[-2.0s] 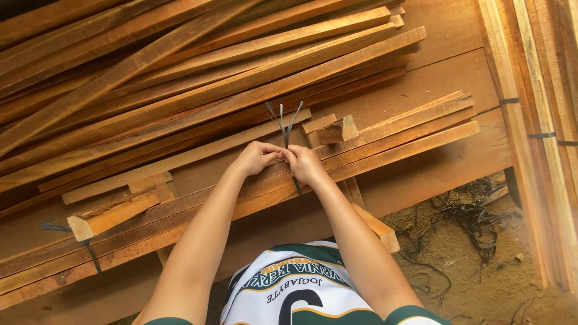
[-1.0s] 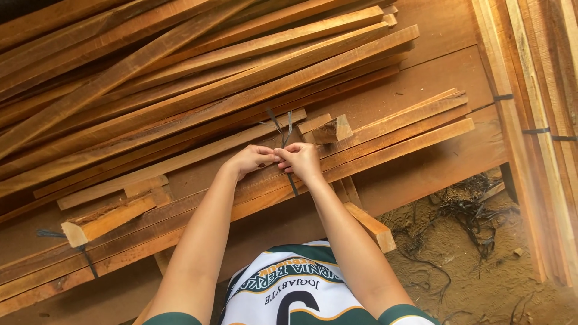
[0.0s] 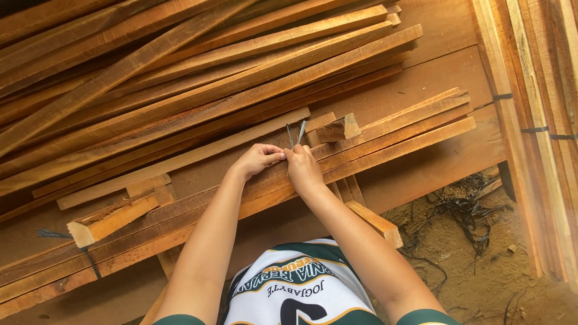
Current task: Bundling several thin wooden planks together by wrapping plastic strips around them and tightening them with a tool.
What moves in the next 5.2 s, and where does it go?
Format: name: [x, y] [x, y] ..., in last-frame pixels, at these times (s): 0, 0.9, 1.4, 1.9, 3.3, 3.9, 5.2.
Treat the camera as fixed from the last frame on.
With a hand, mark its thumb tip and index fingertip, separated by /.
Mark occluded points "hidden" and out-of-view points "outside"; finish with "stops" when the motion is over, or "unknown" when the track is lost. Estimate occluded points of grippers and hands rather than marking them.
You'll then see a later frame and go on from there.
dark plastic tying strip: [292, 147] [287, 158] [285, 158] [286, 161] [292, 167] [290, 162] [286, 163]
right hand: [292, 158]/[286, 156] [286, 163]/[285, 165] [289, 158]/[284, 159] [276, 167]/[285, 168] [294, 182]/[297, 174] [295, 169]/[299, 168] [293, 171]/[296, 165]

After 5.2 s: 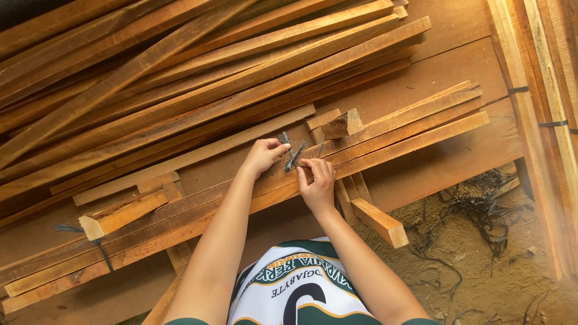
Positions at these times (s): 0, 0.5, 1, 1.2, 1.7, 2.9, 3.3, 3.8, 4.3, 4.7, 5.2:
bundle of thin wooden planks: [266, 187] [266, 187] [266, 187] [266, 187] [266, 187] [266, 187] [266, 187] [266, 187] [266, 187] [253, 188] [255, 213]
dark plastic tying strip: [292, 161] [294, 162] [294, 164] [295, 163] [292, 160] [294, 161] [293, 158] [296, 161] [323, 213] stops
left hand: [289, 148]/[287, 152] [288, 153]/[288, 153] [292, 157]/[291, 153] [293, 158]/[293, 155] [293, 148]/[292, 153] [283, 150]/[288, 147] [286, 153]/[291, 151] [294, 150]/[293, 149] [275, 154]/[277, 149] [244, 195]/[227, 183] [248, 232]/[228, 207]
right hand: [298, 169]/[301, 162] [301, 156]/[303, 138] [299, 152]/[297, 150] [301, 150]/[298, 149] [282, 172]/[299, 179] [290, 146]/[300, 144] [286, 145]/[295, 146] [288, 133]/[288, 135] [276, 121]/[277, 120] [242, 182]/[272, 171] [267, 232]/[273, 193]

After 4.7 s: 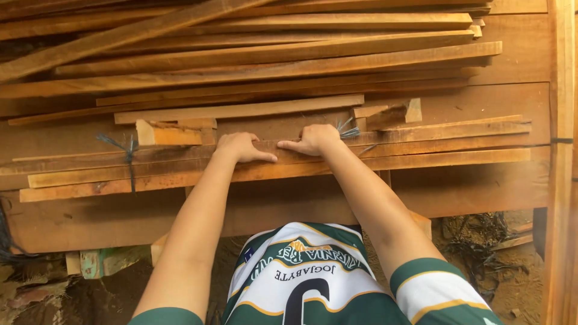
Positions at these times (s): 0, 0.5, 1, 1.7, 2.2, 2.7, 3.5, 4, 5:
bundle of thin wooden planks: [282, 157] [276, 178] [278, 180] [285, 177] [284, 171] [282, 171] [298, 177] [302, 175] [249, 181]
dark plastic tying strip: [346, 135] [346, 135] [346, 135] [346, 135] [346, 135] [346, 135] [365, 193] [369, 183] [324, 182]
left hand: [275, 160]/[257, 145] [265, 199]/[254, 168] [249, 199]/[257, 174] [267, 198]/[265, 169] [260, 193]/[258, 169] [259, 192]/[265, 167] [383, 170]/[355, 162] [393, 170]/[363, 162] [190, 242]/[196, 232]
right hand: [279, 145]/[306, 145] [286, 202]/[302, 167] [294, 205]/[301, 172] [302, 202]/[308, 170] [308, 195]/[308, 167] [309, 192]/[311, 162] [377, 168]/[355, 182] [378, 163]/[351, 167] [212, 185]/[224, 169]

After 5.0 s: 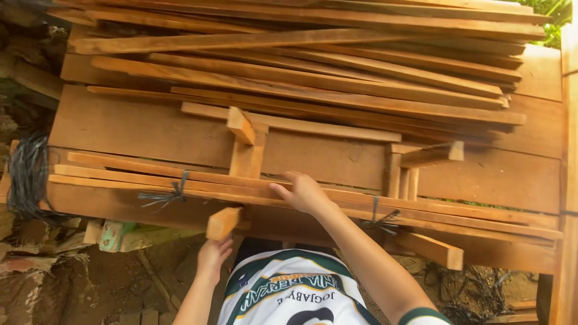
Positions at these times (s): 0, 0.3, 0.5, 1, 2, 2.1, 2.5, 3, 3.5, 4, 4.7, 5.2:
bundle of thin wooden planks: [294, 196] [270, 188] [271, 189] [273, 188] [292, 199] [293, 196] [301, 189] [302, 200] [314, 206] [317, 207] [316, 210] [321, 209]
left hand: [216, 241]/[223, 233] [172, 165]/[203, 169] [182, 164]/[209, 166] [183, 166]/[200, 178] [283, 184]/[288, 198] [280, 186]/[288, 196] [283, 186]/[278, 193] [274, 194]/[273, 199] [342, 202]/[338, 196] [357, 205]/[348, 196] [381, 230]/[369, 205] [340, 240]/[347, 192]
right hand: [274, 187]/[282, 177] [189, 163]/[213, 167] [195, 168]/[219, 173] [201, 184]/[221, 177] [304, 205]/[313, 189] [305, 207]/[315, 182] [310, 215]/[318, 170] [316, 223]/[314, 182] [364, 233]/[356, 242] [413, 216]/[388, 229] [406, 210]/[372, 218] [365, 241]/[368, 241]

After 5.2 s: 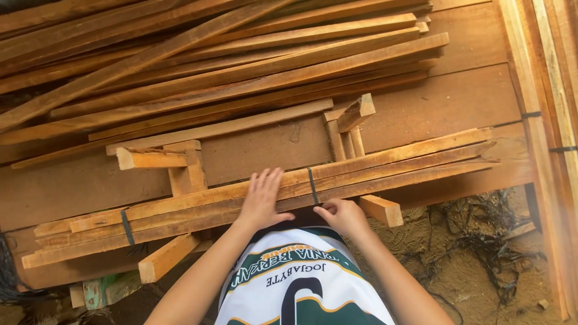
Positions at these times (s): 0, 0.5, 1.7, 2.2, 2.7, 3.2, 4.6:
bundle of thin wooden planks: [262, 198] [257, 198] [220, 204] [200, 203] [200, 201] [228, 199] [259, 201]
left hand: [291, 220]/[282, 172] [241, 218]/[243, 180] [117, 239]/[145, 240] [105, 227]/[137, 229] [116, 225]/[140, 225] [217, 261]/[221, 259] [255, 219]/[239, 187]
right hand: [316, 212]/[324, 210] [281, 217]/[271, 172] [140, 211]/[151, 198] [118, 211]/[152, 204] [106, 226]/[145, 204] [263, 187]/[285, 164] [265, 215]/[273, 181]

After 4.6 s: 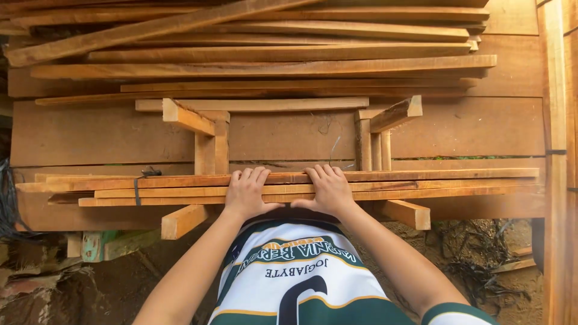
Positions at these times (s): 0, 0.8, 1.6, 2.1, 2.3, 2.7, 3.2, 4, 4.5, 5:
bundle of thin wooden planks: [287, 188] [295, 183] [280, 180] [272, 179] [268, 178] [264, 176] [277, 180] [272, 181] [286, 183] [291, 183]
left hand: [280, 205]/[268, 171] [287, 164]/[282, 171] [263, 165]/[263, 162] [194, 165]/[194, 168] [195, 165]/[194, 166] [188, 167]/[190, 165] [262, 191]/[271, 199] [263, 179]/[272, 182] [356, 185]/[342, 156] [343, 204]/[344, 158]
right hand: [293, 203]/[305, 171] [342, 162]/[345, 170] [318, 166]/[320, 171] [207, 162]/[219, 163] [214, 162]/[224, 161] [205, 159]/[215, 161] [288, 162]/[304, 164] [290, 166]/[300, 160] [383, 172]/[354, 186] [386, 165]/[361, 182]

